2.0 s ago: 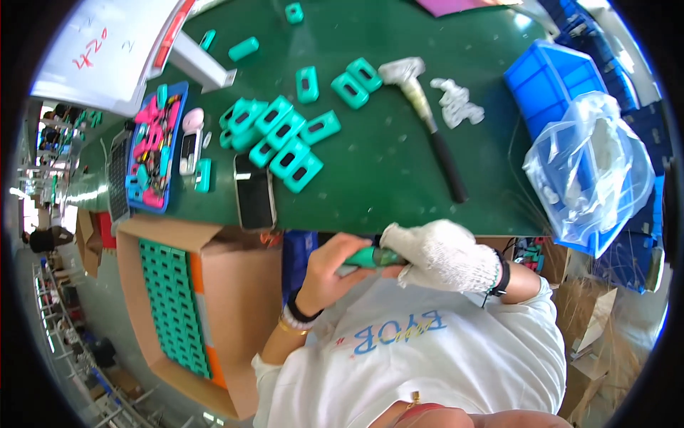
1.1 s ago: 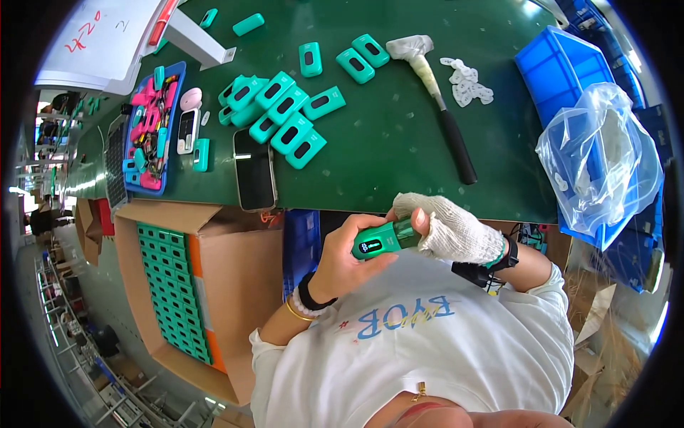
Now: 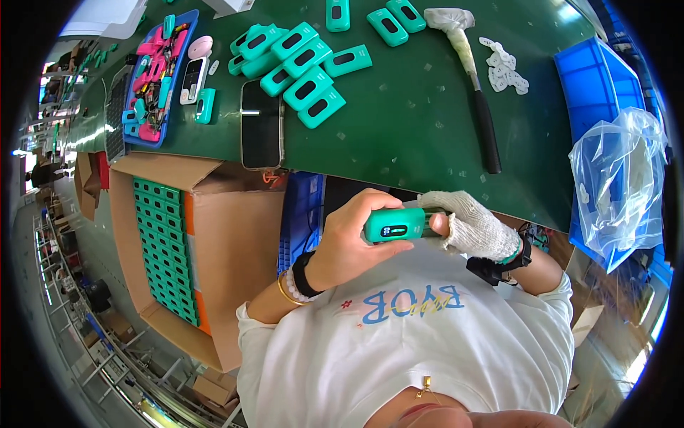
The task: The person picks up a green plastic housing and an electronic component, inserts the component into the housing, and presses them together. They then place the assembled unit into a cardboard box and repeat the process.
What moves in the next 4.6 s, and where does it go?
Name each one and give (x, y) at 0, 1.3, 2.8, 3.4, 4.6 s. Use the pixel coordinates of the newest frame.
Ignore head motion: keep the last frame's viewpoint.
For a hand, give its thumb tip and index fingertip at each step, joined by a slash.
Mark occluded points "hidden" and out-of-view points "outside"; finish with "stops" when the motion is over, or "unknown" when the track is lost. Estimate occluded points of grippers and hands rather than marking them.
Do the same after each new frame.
dark translucent electronic component with red tip: (432, 224) (412, 198) (436, 187) (545, 143) (520, 136)
green plastic housing: (394, 226) (198, 256) hidden hidden hidden
green plastic housing: outside outside outside outside (425, 163)
left hand: (406, 243)/(396, 204) (178, 263)/(185, 230) (175, 185)/(175, 201) outside (423, 183)/(402, 148)
right hand: (428, 217)/(417, 221) (411, 217)/(403, 183) (432, 199)/(433, 180) (531, 137)/(533, 137) (499, 131)/(514, 127)

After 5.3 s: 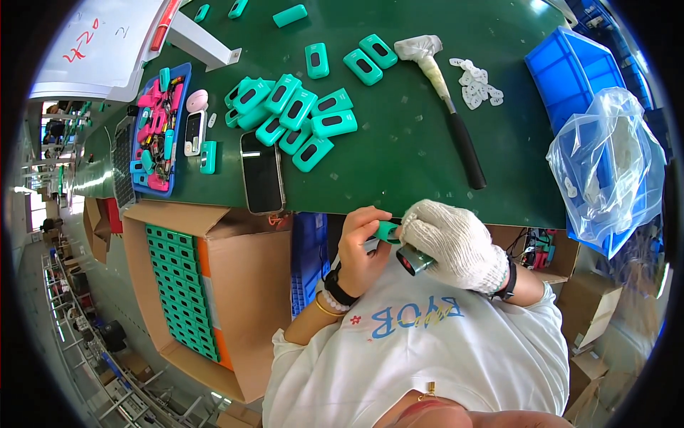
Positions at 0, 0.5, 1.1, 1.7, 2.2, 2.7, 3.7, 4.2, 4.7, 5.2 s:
dark translucent electronic component with red tip: (415, 259) (419, 271) (424, 242) (419, 253) (428, 249) (414, 244) (387, 233) (423, 218) (491, 175) (514, 105)
green plastic housing: (387, 231) (386, 235) (376, 233) (395, 262) (409, 257) (387, 261) (215, 247) (201, 245) hidden hidden
green plastic housing: (290, 15) (290, 15) (290, 15) (290, 15) (290, 15) (290, 15) (290, 15) (290, 15) (328, 10) (287, 23)
left hand: (393, 232)/(373, 223) (396, 239)/(376, 226) (388, 237)/(365, 218) (396, 277)/(398, 246) (412, 270)/(409, 241) (393, 277)/(379, 250) (212, 251)/(216, 253) (186, 231)/(184, 240) (327, 14)/(319, 5) (290, 16)/outside
right hand: (416, 249)/(409, 239) (418, 268)/(397, 246) (414, 271)/(423, 232) (409, 272)/(406, 249) (418, 237)/(416, 245) (394, 270)/(388, 250) (388, 249)/(386, 223) (416, 235)/(422, 211) (472, 185)/(479, 170) (514, 113)/(513, 94)

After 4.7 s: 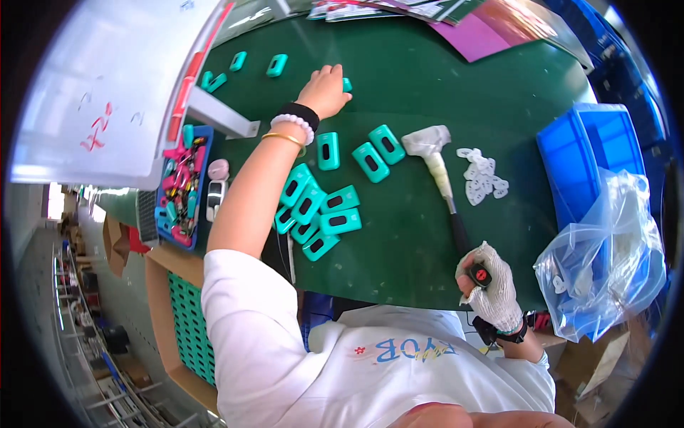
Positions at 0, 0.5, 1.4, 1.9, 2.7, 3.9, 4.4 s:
dark translucent electronic component with red tip: (480, 275) (517, 196) (449, 322) (413, 336) (399, 359) (409, 335) hidden
green plastic housing: (344, 85) (303, 111) (393, 318) (380, 326) (382, 321) (380, 337) (383, 341)
small white oval insert: hidden hidden (418, 322) (391, 335) hidden hidden hidden
left hand: (343, 90)/(335, 80) (301, 109)/(302, 86) (404, 332)/(393, 304) (394, 321)/(379, 314) (395, 322)/(385, 312) (391, 348)/(390, 321) (387, 350)/(380, 325)
right hand: (461, 282)/(468, 271) (517, 204)/(518, 185) (434, 322)/(442, 315) (409, 343)/(411, 328) (403, 356)/(390, 337) (406, 338)/(402, 323) (398, 346)/(396, 326)

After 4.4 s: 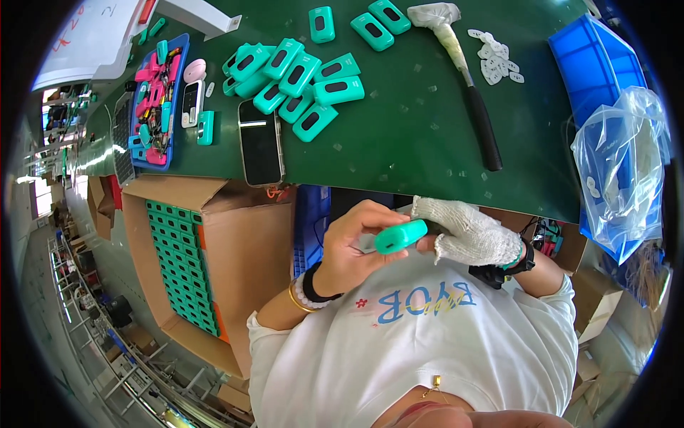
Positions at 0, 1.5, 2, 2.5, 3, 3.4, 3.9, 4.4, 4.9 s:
dark translucent electronic component with red tip: hidden (432, 196) (511, 182) (542, 114) (522, 84) (507, 223) (450, 249) (432, 256) (434, 253)
green plastic housing: outside outside outside outside outside (478, 180) (443, 210) (429, 213) (429, 217)
left hand: (405, 252)/(396, 214) (186, 227)/(176, 229) outside outside outside (431, 206)/(421, 160) (416, 217)/(420, 195) (411, 209)/(413, 194) (405, 218)/(417, 200)
right hand: (418, 246)/(412, 221) (428, 221)/(428, 185) (499, 186)/(508, 175) (535, 123)/(539, 105) (522, 97)/(528, 84) (496, 195)/(507, 184) (452, 236)/(447, 220) (431, 264)/(424, 226) (437, 259)/(429, 222)

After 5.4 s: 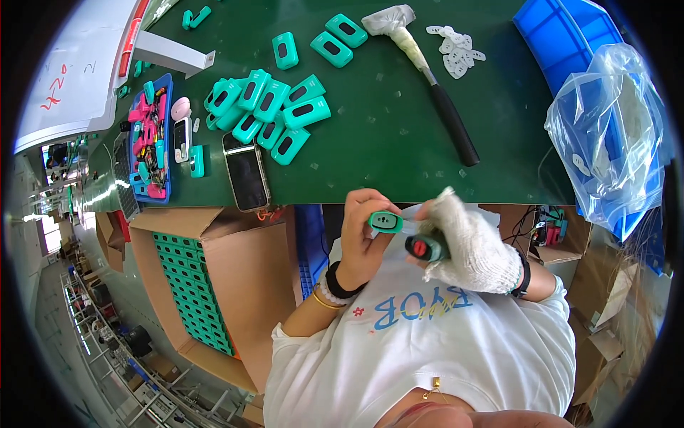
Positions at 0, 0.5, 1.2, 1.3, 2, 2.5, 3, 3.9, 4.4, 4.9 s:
dark translucent electronic component with red tip: (424, 248) (423, 240) (401, 236) (398, 236) (378, 232) (406, 189) (513, 120) (492, 65) (505, 63) (402, 225)
green plastic housing: (385, 223) (389, 246) (368, 236) (356, 239) (220, 276) hidden hidden hidden hidden hidden
green plastic housing: hidden hidden hidden hidden hidden hidden outside outside (333, 184) (375, 212)
small white oval insert: hidden hidden hidden hidden hidden hidden hidden hidden (491, 60) (453, 114)
left hand: (393, 228)/(391, 203) (393, 259)/(391, 227) (373, 251)/(359, 219) (367, 254)/(352, 225) (212, 275)/(216, 278) (182, 207)/(176, 219) outside outside (353, 206)/(328, 173) (379, 216)/(373, 202)
right hand: (418, 268)/(421, 237) (419, 265)/(422, 235) (387, 255)/(381, 234) (377, 258)/(373, 238) (377, 245)/(376, 220) (402, 205)/(403, 184) (490, 129)/(503, 117) (493, 71)/(493, 57) (487, 76)/(498, 70) (411, 233)/(405, 205)

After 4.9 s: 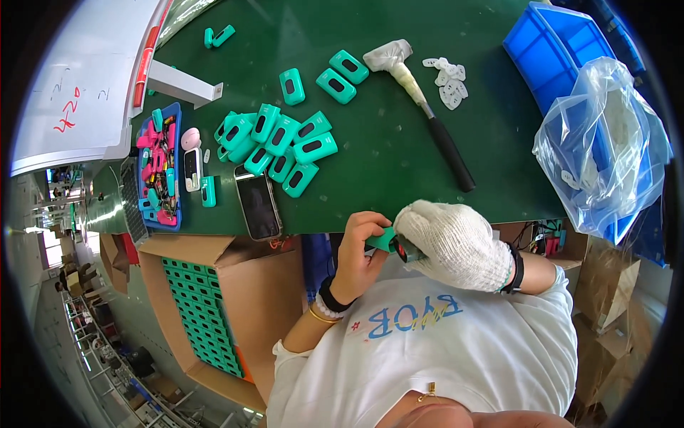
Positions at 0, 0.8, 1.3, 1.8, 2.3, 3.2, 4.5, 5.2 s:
dark translucent electronic component with red tip: (406, 249) (418, 252) (411, 259) (411, 257) (402, 253) hidden (380, 237) (489, 143)
green plastic housing: (382, 239) (379, 246) (381, 267) (380, 266) (366, 267) (365, 268) (231, 298) hidden
small white oval insert: (449, 144) (379, 245) hidden hidden hidden hidden hidden hidden
left hand: (384, 241)/(379, 229) (388, 254)/(375, 235) (392, 281)/(387, 252) (393, 282)/(388, 245) (387, 283)/(368, 249) (376, 284)/(360, 250) (229, 294)/(232, 301) (315, 236)/(295, 227)
right hand: (415, 256)/(408, 231) (417, 277)/(415, 246) (412, 279)/(412, 258) (407, 254)/(412, 263) (406, 275)/(401, 241) (388, 276)/(384, 256) (380, 251)/(377, 227) (476, 153)/(477, 136)

